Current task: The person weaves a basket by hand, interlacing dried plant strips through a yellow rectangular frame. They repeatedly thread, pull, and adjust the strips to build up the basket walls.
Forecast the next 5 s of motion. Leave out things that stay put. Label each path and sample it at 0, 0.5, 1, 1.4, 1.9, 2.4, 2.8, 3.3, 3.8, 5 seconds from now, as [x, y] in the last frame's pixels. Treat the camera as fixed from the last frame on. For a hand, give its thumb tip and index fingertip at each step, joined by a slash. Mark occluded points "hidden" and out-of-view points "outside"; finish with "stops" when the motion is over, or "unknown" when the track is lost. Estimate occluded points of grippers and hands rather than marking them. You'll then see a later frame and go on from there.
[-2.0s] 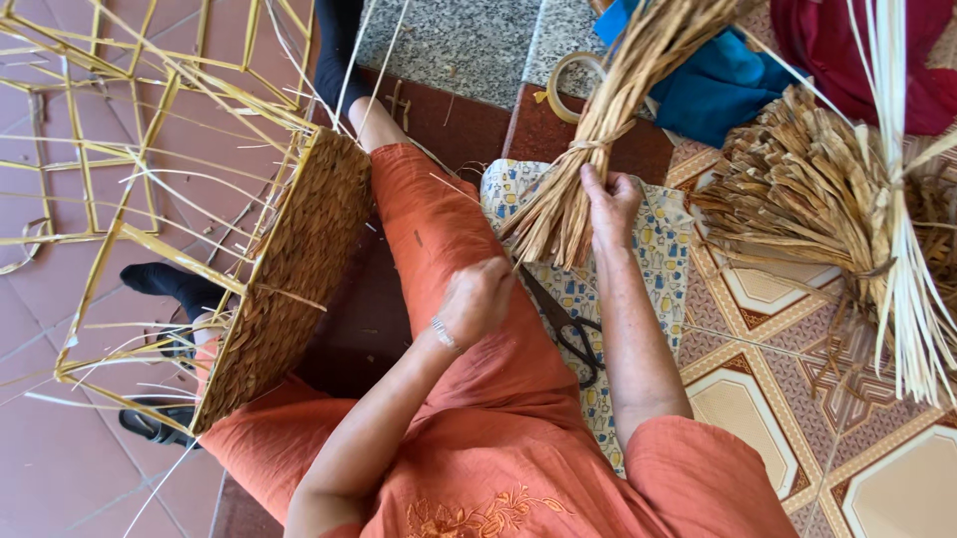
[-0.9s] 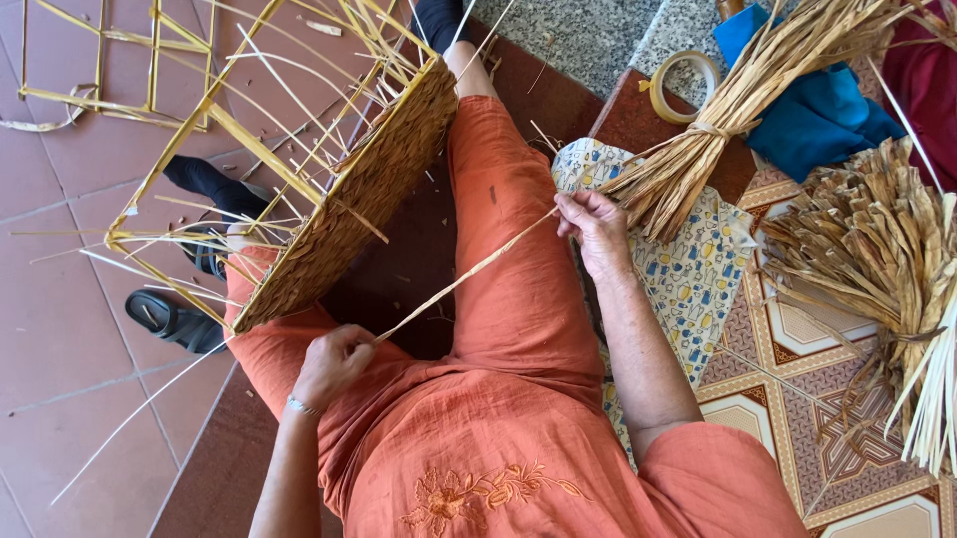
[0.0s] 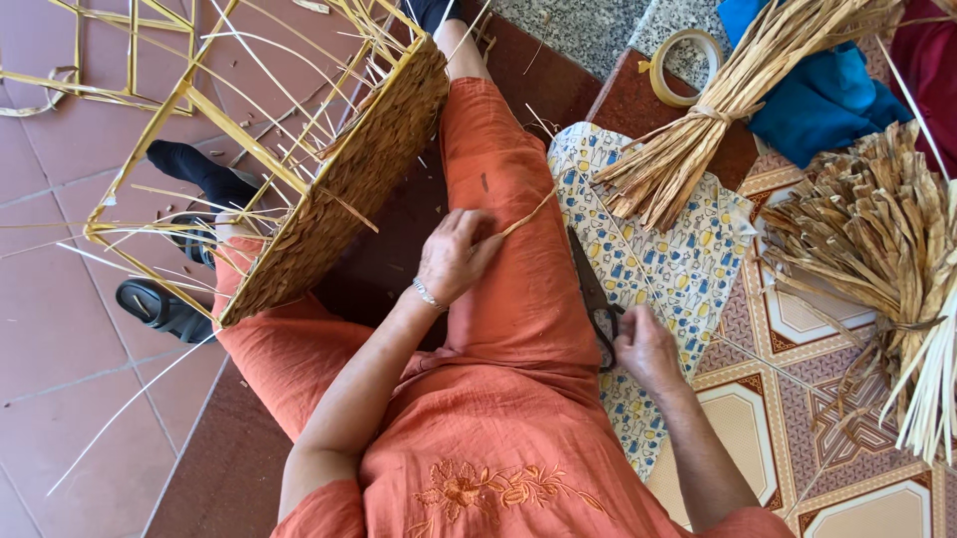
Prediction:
yellow basket frame with woven base: [269, 149] [269, 149] [269, 149] [269, 149] [269, 149] [269, 149] [237, 118] [259, 106] [261, 106] [237, 114]
single dried plant strip: [508, 229] [517, 204] [516, 220] [518, 223] [422, 222] [324, 273] [280, 289] [268, 295] [266, 297] [220, 293]
black scissors: [595, 303] [599, 297] [606, 302] [604, 283] [600, 245] [509, 281] stops
left hand: [500, 236]/[488, 219] [504, 216]/[503, 214] [506, 221]/[508, 219] [510, 226]/[512, 225] [413, 242]/[416, 233] [336, 293]/[329, 285] [228, 296]/[219, 287] [245, 283]/[244, 272] [251, 280]/[247, 271] [177, 271]/[168, 270]
right hand: [615, 334]/[622, 311] [602, 338]/[622, 308] [639, 339]/[601, 284] [616, 302]/[604, 286] [603, 269]/[621, 236] [311, 263]/[302, 256] [270, 277]/[269, 271] [223, 277]/[242, 277] [213, 278]/[236, 278] [242, 292]/[213, 277]

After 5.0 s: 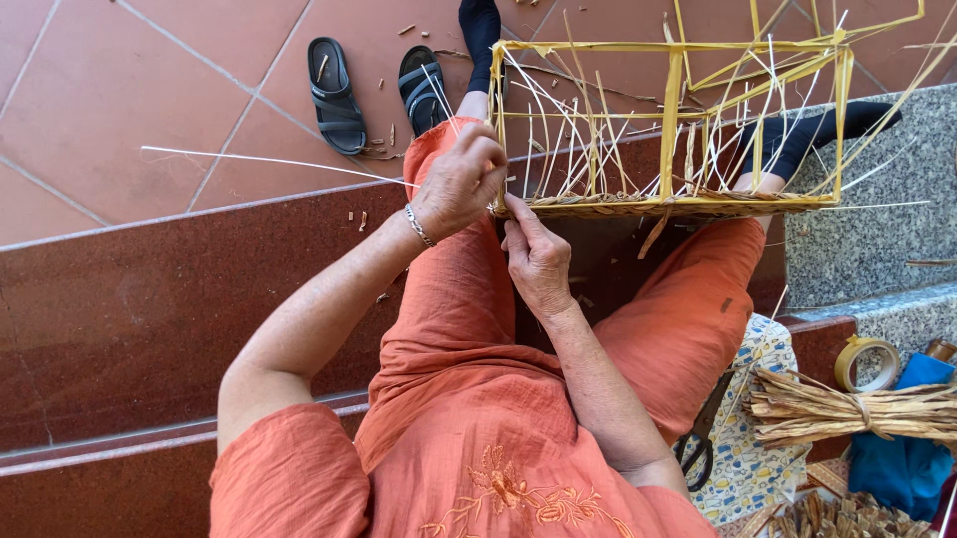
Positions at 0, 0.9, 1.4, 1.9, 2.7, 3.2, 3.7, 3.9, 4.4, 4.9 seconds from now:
single dried plant strip: [502, 209] [501, 236] [529, 285] [515, 264] [475, 244] [494, 212] [549, 190] [536, 194] [519, 207] [519, 227]
left hand: [504, 167]/[500, 159] [493, 218]/[493, 203] [502, 218]/[512, 207] [498, 222]/[499, 178] [507, 218]/[512, 201] [514, 201]/[514, 191] [524, 201]/[525, 191] [524, 208]/[530, 202] [524, 207]/[519, 202] [509, 211]/[501, 195]
right hand: [508, 222]/[509, 193] [503, 262]/[505, 243] [530, 314]/[521, 290] [524, 259]/[517, 284] [520, 218]/[510, 231] [513, 207]/[512, 222] [511, 205]/[531, 213] [512, 208]/[528, 212] [514, 214]/[526, 213] [508, 242]/[517, 241]

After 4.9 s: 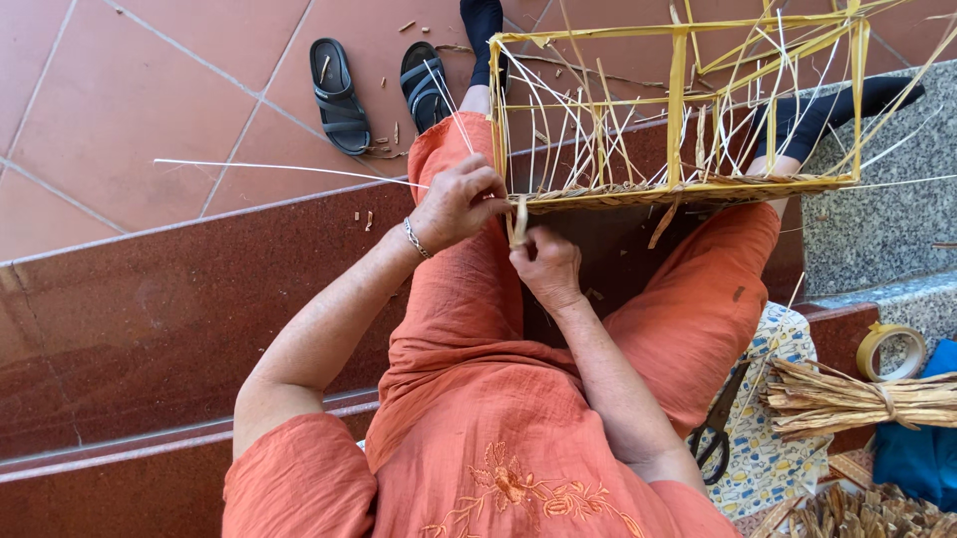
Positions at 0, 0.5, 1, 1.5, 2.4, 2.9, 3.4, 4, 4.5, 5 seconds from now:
single dried plant strip: [520, 221] [520, 222] [520, 266] [625, 268] [505, 198] [546, 194] [521, 195] [525, 218] [531, 217] [556, 251]
left hand: [509, 205]/[500, 189] [510, 218]/[507, 201] [510, 211]/[513, 199] [477, 191]/[484, 160] [519, 187]/[523, 179] [521, 192]/[521, 190] [525, 196]/[534, 189] [527, 190]/[539, 188] [521, 208]/[525, 195] [522, 210]/[531, 193]
right hand: [510, 236]/[519, 236] [512, 230]/[522, 206] [508, 239]/[510, 237] [631, 282]/[618, 262] [534, 224]/[534, 208] [530, 228]/[530, 210] [536, 219]/[539, 208] [529, 242]/[538, 243] [522, 235]/[534, 211] [561, 244]/[559, 234]

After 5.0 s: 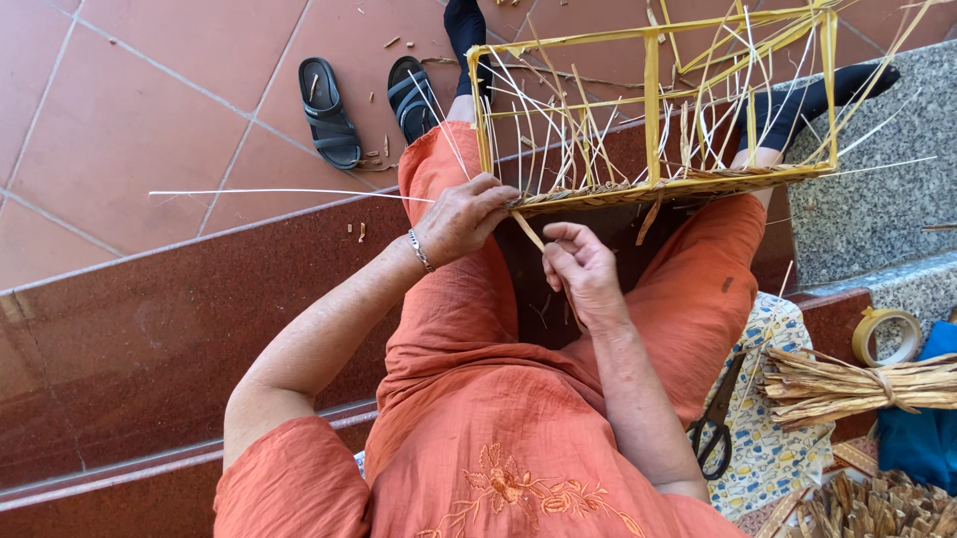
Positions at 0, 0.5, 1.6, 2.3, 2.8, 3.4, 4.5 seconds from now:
single dried plant strip: [544, 251] [518, 222] [519, 193] [523, 197] [519, 219] [527, 222] [524, 240]
left hand: [508, 212]/[515, 195] [500, 206]/[514, 175] [529, 202]/[533, 190] [529, 210]/[543, 202] [499, 216]/[527, 214] [513, 210]/[509, 207] [497, 201]/[506, 192]
right hand: [548, 244]/[546, 234] [527, 251]/[524, 268] [528, 200]/[536, 210] [534, 219]/[535, 220] [531, 245]/[535, 252] [522, 256]/[538, 227] [524, 261]/[529, 244]

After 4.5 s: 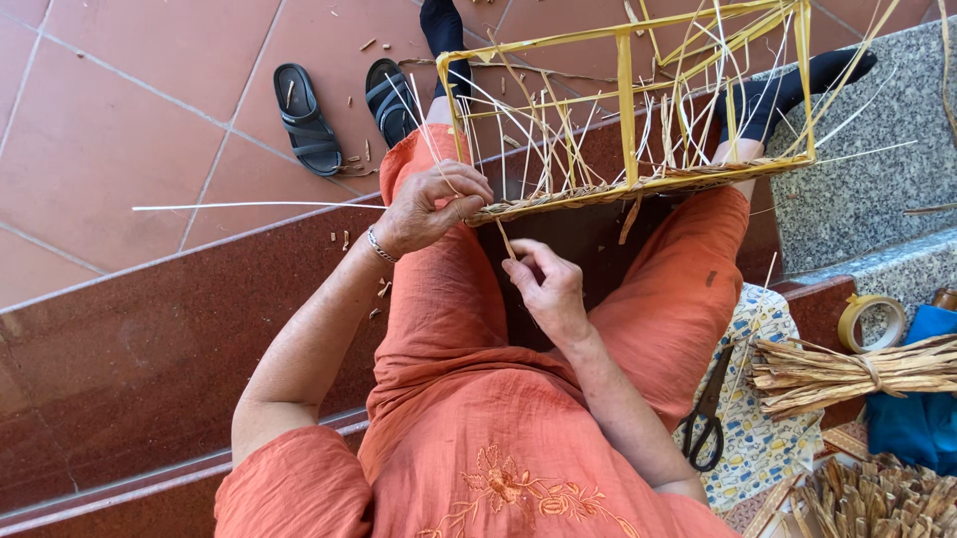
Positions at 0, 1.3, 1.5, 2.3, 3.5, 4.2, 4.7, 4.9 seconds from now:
single dried plant strip: [507, 244] [486, 212] [499, 208] [497, 212] [558, 253] [513, 206] [509, 203] [517, 201]
left hand: [478, 206]/[486, 197] [501, 199]/[499, 184] [504, 201]/[512, 184] [504, 201]/[518, 194] [477, 207]/[505, 178] [518, 191]/[524, 178] [514, 207]/[512, 186] [521, 205]/[518, 187]
right hand: [509, 264]/[513, 246] [506, 216]/[515, 219] [505, 212]/[513, 216] [502, 222]/[512, 226] [565, 250]/[555, 236] [540, 218]/[515, 232] [516, 212]/[526, 215] [513, 208]/[530, 217]

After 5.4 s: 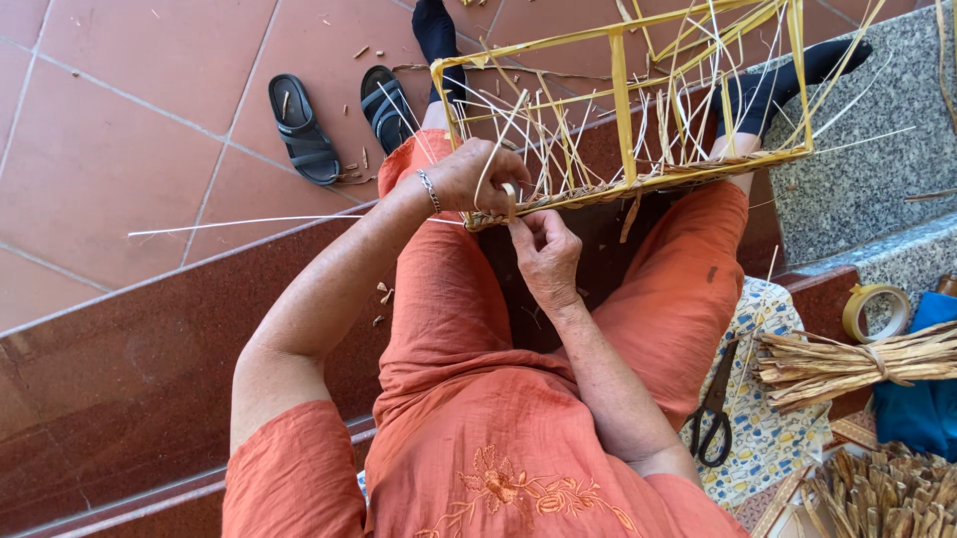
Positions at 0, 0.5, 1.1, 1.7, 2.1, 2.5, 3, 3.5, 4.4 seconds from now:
single dried plant strip: [511, 200] [544, 233] [528, 230] [524, 209] [516, 193] [470, 188] [452, 184] [505, 194] [523, 202]
left hand: [512, 205]/[530, 186] [487, 213]/[520, 196] [508, 216]/[505, 210] [504, 206]/[515, 161] [505, 189]/[508, 177] [466, 184]/[471, 175] [471, 173]/[467, 163] [524, 181]/[527, 170] [532, 207]/[532, 194]
right hand: [511, 215]/[521, 223] [544, 254]/[559, 229] [537, 241]/[537, 242] [532, 228]/[532, 252] [545, 205]/[541, 201] [515, 193]/[515, 191] [500, 205]/[502, 199] [546, 219]/[545, 214] [533, 207]/[542, 218]

